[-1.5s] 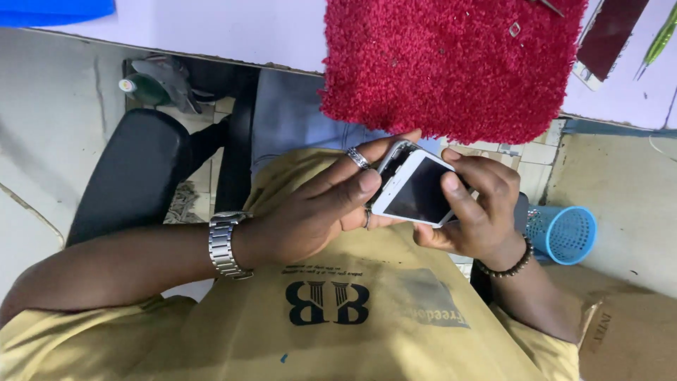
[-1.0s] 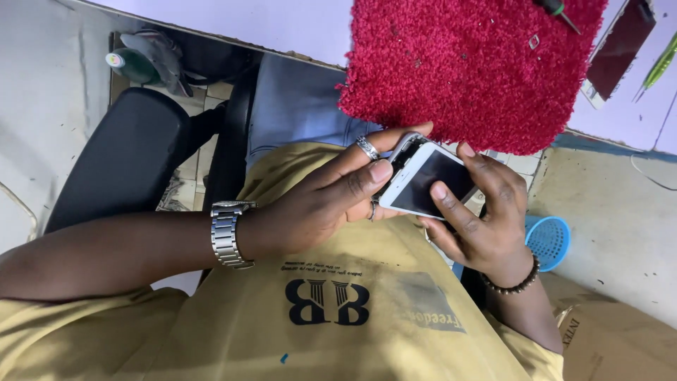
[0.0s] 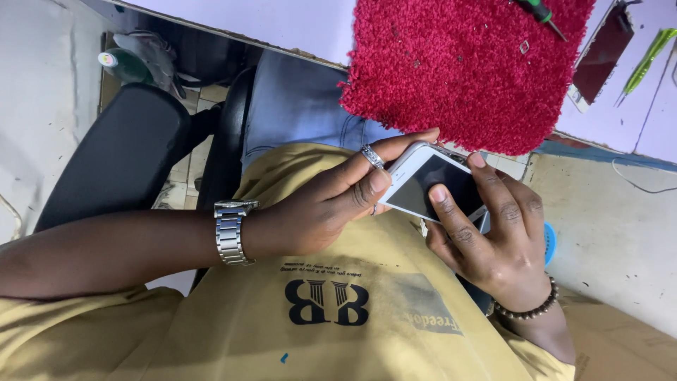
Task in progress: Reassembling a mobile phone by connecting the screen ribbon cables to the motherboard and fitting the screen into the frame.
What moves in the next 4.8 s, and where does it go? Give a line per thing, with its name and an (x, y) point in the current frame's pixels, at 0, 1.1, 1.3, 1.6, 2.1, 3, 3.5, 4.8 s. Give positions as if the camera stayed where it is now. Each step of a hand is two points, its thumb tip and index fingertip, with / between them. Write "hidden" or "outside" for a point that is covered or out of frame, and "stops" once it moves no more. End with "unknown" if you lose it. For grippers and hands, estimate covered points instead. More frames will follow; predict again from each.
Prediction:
white smartphone: (434, 187) (410, 177) (404, 175) (408, 181) (426, 208) (400, 167) (400, 161) (398, 169)
left hand: (385, 177)/(432, 137) (400, 185)/(414, 140) (391, 179)/(405, 138) (385, 183)/(390, 143) (384, 209)/(398, 189) (361, 149)/(356, 100) (367, 125)/(375, 80) (337, 168)/(327, 110)
right hand: (426, 225)/(437, 193) (411, 199)/(410, 180) (419, 203)/(404, 180) (399, 221)/(411, 188) (471, 232)/(474, 207) (441, 223)/(461, 160) (392, 251)/(485, 154) (473, 207)/(467, 161)

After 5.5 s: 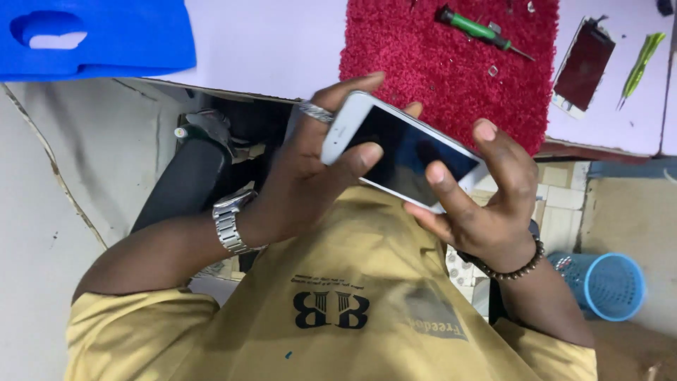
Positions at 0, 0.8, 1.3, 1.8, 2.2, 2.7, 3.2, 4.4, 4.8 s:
white smartphone: (406, 155) (478, 206) (460, 214) (466, 205) (465, 203) (471, 182) (501, 196) (511, 204) (500, 197)
left hand: (374, 151)/(377, 84) (515, 190)/(540, 156) (494, 186)/(524, 161) (503, 172)/(526, 147) (502, 178)/(523, 146) (491, 176)/(505, 137) (468, 191)/(489, 167) (466, 202)/(485, 185) (451, 193)/(461, 174)
right hand: (408, 207)/(437, 172) (449, 256)/(497, 236) (446, 271)/(496, 234) (454, 268)/(503, 225) (454, 262)/(504, 224) (496, 231)/(515, 206) (540, 223)/(545, 210) (524, 212)/(552, 208) (555, 221)/(540, 202)

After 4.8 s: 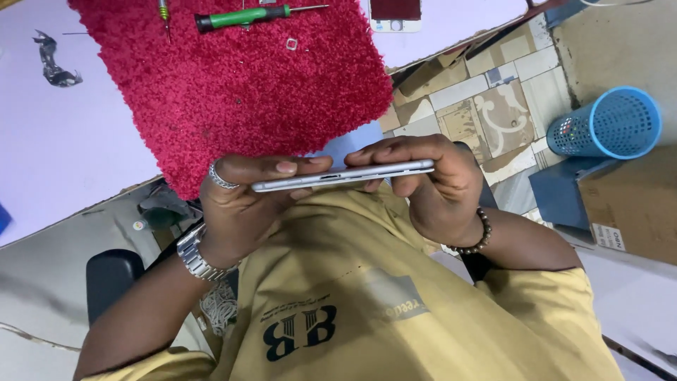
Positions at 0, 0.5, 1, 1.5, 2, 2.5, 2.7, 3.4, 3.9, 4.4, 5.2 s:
white smartphone: (344, 177) (353, 173) (275, 132) (253, 126) (246, 118) (197, 79) (172, 70) (226, 92) (296, 185) (191, 157) (201, 145)
left hand: (306, 194)/(297, 175) (311, 173)/(317, 153) (277, 143)/(257, 81) (242, 148)/(230, 110) (230, 137)/(218, 111) (121, 73)/(132, 71) (58, 61)/(86, 72) (79, 77)/(167, 75) (242, 146)/(349, 157) (104, 133)/(240, 130) (124, 124)/(253, 114)
right hand: (399, 175)/(383, 160) (360, 196)/(369, 167) (237, 159)/(250, 130) (237, 148)/(290, 123) (253, 126)/(249, 102) (222, 157)/(242, 40) (220, 129)/(230, 30) (292, 118)/outside (335, 179)/(246, 119) (282, 198)/(251, 138) (269, 160)/(236, 105)

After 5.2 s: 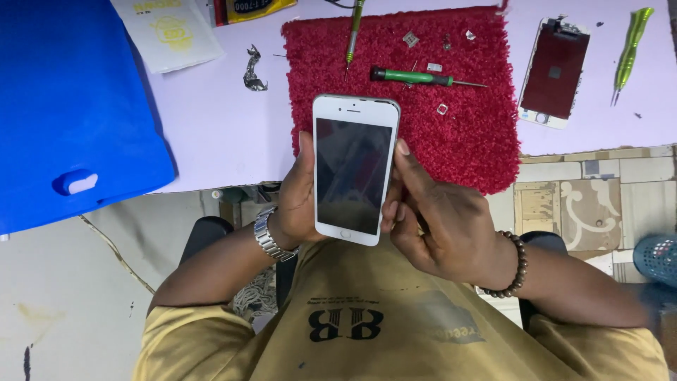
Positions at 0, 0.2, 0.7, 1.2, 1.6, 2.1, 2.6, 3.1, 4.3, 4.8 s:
white smartphone: (352, 171) (356, 171) (361, 162) (364, 159) (363, 159) (363, 157) (351, 143) (361, 149) stops
left hand: (300, 136)/(399, 159) (305, 136)/(401, 157) (308, 139)/(400, 153) (315, 136)/(399, 151) (314, 136)/(398, 151) (314, 132)/(400, 152) (335, 167)/(347, 111) (333, 195)/(321, 112) (335, 197)/(335, 123) (356, 201)/(334, 109)
right hand: (401, 202)/(403, 154) (402, 199)/(404, 152) (404, 187)/(404, 142) (402, 180)/(403, 139) (401, 179)/(402, 139) (399, 182)/(403, 135) (361, 213)/(382, 141) (379, 202)/(376, 155) (384, 201)/(377, 159) (379, 203)/(370, 155)

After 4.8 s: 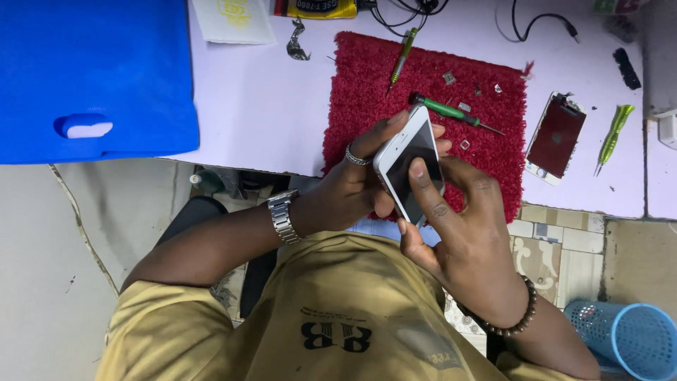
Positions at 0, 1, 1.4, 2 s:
left hand: (395, 209)/(403, 119) (381, 202)/(400, 105) (379, 201)/(396, 110) (396, 192)/(398, 128)
right hand: (402, 217)/(418, 169) (404, 220)/(417, 157) (387, 228)/(412, 157) (387, 194)/(409, 165)

